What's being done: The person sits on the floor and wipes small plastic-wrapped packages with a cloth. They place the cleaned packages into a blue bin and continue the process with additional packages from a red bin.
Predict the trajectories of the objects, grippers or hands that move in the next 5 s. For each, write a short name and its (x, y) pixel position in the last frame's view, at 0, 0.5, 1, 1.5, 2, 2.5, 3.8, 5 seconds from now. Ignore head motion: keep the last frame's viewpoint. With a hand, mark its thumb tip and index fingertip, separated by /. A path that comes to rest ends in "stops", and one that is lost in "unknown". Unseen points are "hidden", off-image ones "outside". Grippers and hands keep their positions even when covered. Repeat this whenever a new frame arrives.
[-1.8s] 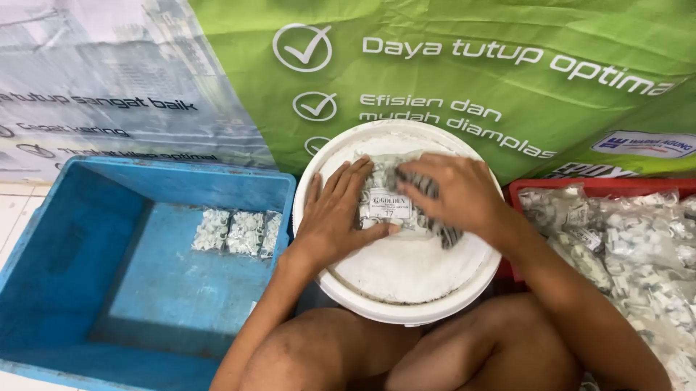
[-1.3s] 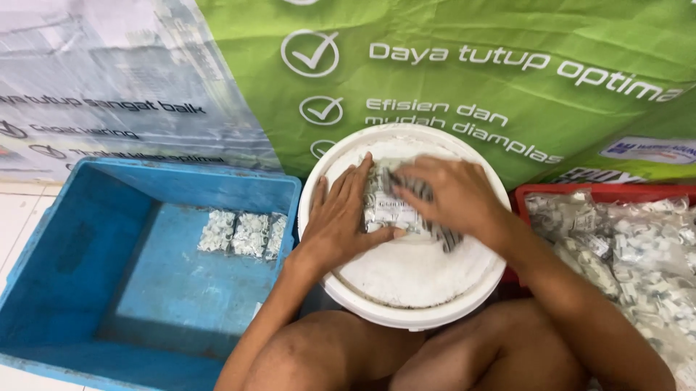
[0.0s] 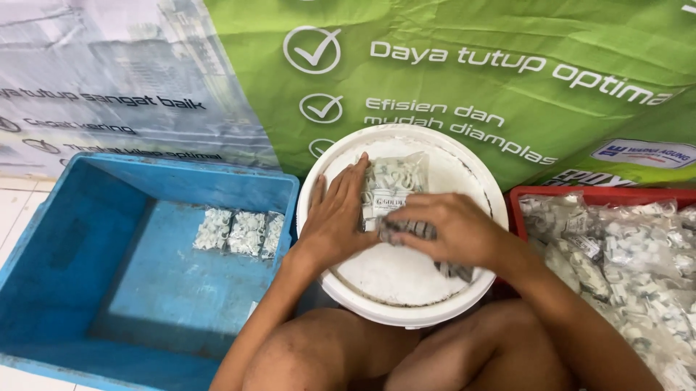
grey checkered cloth: (424, 237) (441, 206) (431, 213) (427, 211) (446, 198) (444, 197) (416, 233) (437, 203)
left hand: (387, 234)/(364, 154) (400, 229)/(373, 167) stops
right hand: (399, 238)/(389, 228) (420, 198)/(415, 184) (417, 209)/(403, 195) (417, 209)/(402, 196) (429, 186)/(416, 158) (430, 185)/(414, 156) (395, 230)/(386, 217) (424, 200)/(412, 168)

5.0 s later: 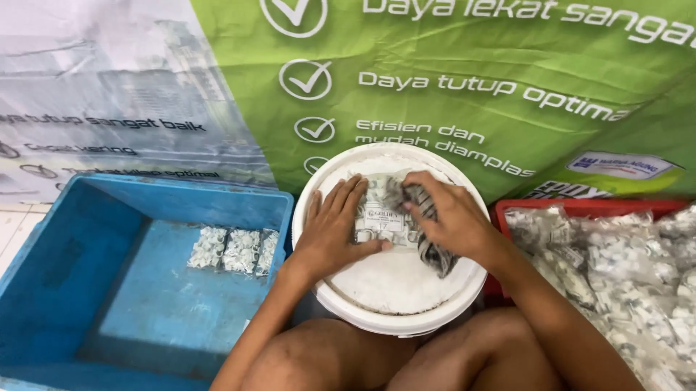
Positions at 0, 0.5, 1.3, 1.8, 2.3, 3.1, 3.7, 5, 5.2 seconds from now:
grey checkered cloth: (425, 217) (408, 205) (420, 199) (431, 206) (400, 242) (416, 195) (414, 196) (390, 211) (408, 198)
left hand: (388, 248)/(366, 183) (390, 249)/(368, 183) (393, 246)/(368, 183) (393, 248)/(368, 185) (377, 248)/(366, 184) (389, 250)/(366, 183) (391, 251)/(365, 185) (389, 250)/(343, 175) (388, 251)/(342, 175)
right hand: (414, 215)/(402, 185) (393, 228)/(392, 207) (416, 199)/(407, 166) (429, 202)/(414, 174) (436, 265)/(385, 247) (437, 218)/(401, 186) (431, 210)/(399, 181) (393, 218)/(361, 203) (398, 200)/(379, 188)

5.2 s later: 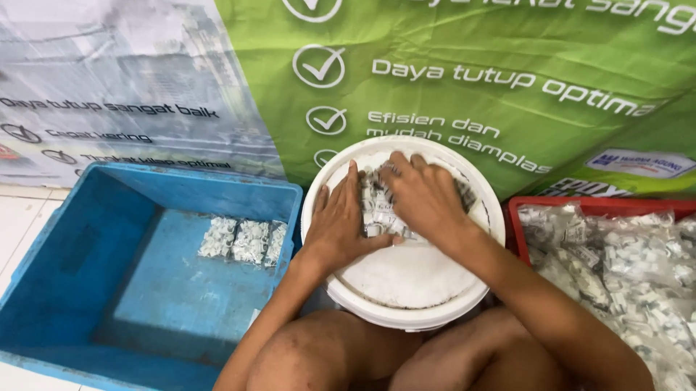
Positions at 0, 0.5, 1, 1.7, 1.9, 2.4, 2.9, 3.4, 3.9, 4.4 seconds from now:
grey checkered cloth: (419, 187) (403, 190) (434, 191) (436, 193) (416, 225) (432, 196) (433, 200) (434, 199) (445, 194) (421, 202)
left hand: (397, 240)/(351, 163) (400, 241)/(357, 163) (402, 241)/(367, 173) stops
right hand: (408, 189)/(389, 177) (427, 204)/(391, 189) (451, 201)/(418, 178) (442, 196)/(410, 176) (429, 229)/(383, 218) (406, 208)/(406, 181) (412, 192)/(406, 173) (418, 188)/(409, 174) (435, 177)/(425, 163) (406, 203)/(398, 190)

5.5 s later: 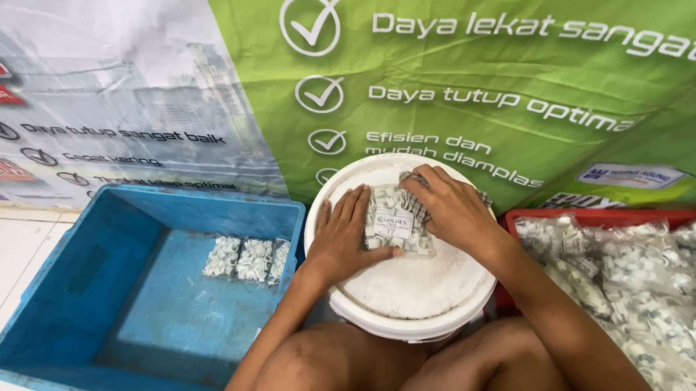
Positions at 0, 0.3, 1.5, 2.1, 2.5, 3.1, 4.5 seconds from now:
grey checkered cloth: (426, 195) (416, 212) (418, 209) (416, 214) (426, 204) (415, 206) (407, 224)
right hand: (442, 217)/(411, 190) (429, 227)/(392, 213) (435, 225)/(402, 196) (439, 235)/(395, 205) (448, 214)/(412, 186) (436, 230)/(405, 195) (419, 234)/(390, 202)

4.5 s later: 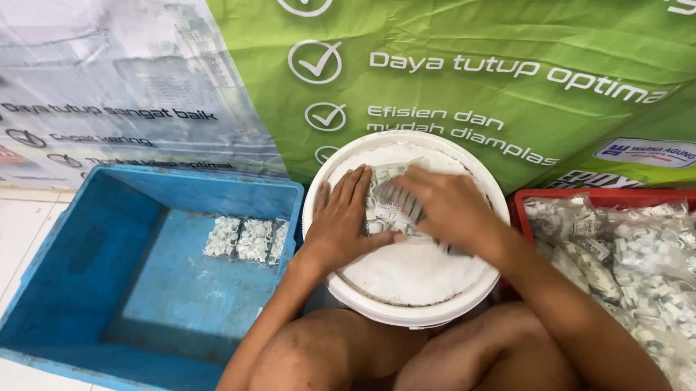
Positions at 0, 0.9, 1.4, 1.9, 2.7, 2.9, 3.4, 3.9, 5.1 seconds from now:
grey checkered cloth: (411, 205) (419, 195) (415, 194) (431, 202) (434, 202) (411, 228) (424, 213) (431, 208) (444, 209)
right hand: (423, 216)/(393, 182) (436, 213)/(408, 173) (436, 208)/(398, 181) (408, 194)/(398, 179) (413, 192)/(408, 178) (402, 237)/(386, 216) (420, 221)/(402, 196) (417, 208)/(408, 185) (418, 201)/(412, 188)

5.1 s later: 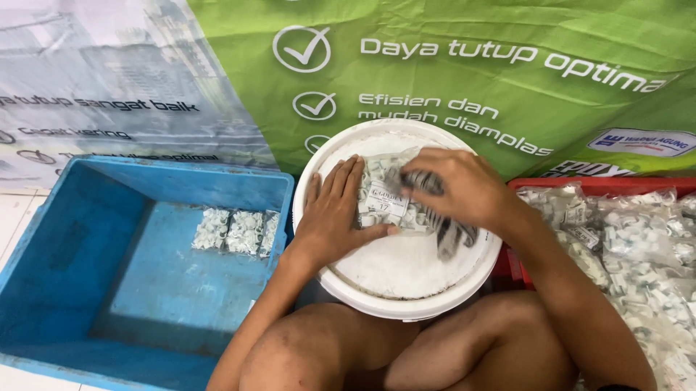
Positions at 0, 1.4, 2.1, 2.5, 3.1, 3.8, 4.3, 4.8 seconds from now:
grey checkered cloth: (437, 202) (449, 234) (394, 235) (426, 193) (424, 194) (425, 195) (423, 198) (400, 226)
left hand: (397, 231)/(362, 163) (394, 234)/(363, 164) (383, 243)/(362, 162) (395, 239)/(349, 149) (395, 240)/(360, 160) (396, 241)/(361, 161) (397, 240)/(352, 154) (391, 237)/(350, 154)
right hand: (411, 195)/(404, 181) (441, 240)/(411, 232) (386, 239)/(369, 219) (409, 177)/(412, 155) (409, 180)/(396, 155) (407, 178)/(406, 156) (404, 192)/(398, 169) (384, 228)/(373, 208)

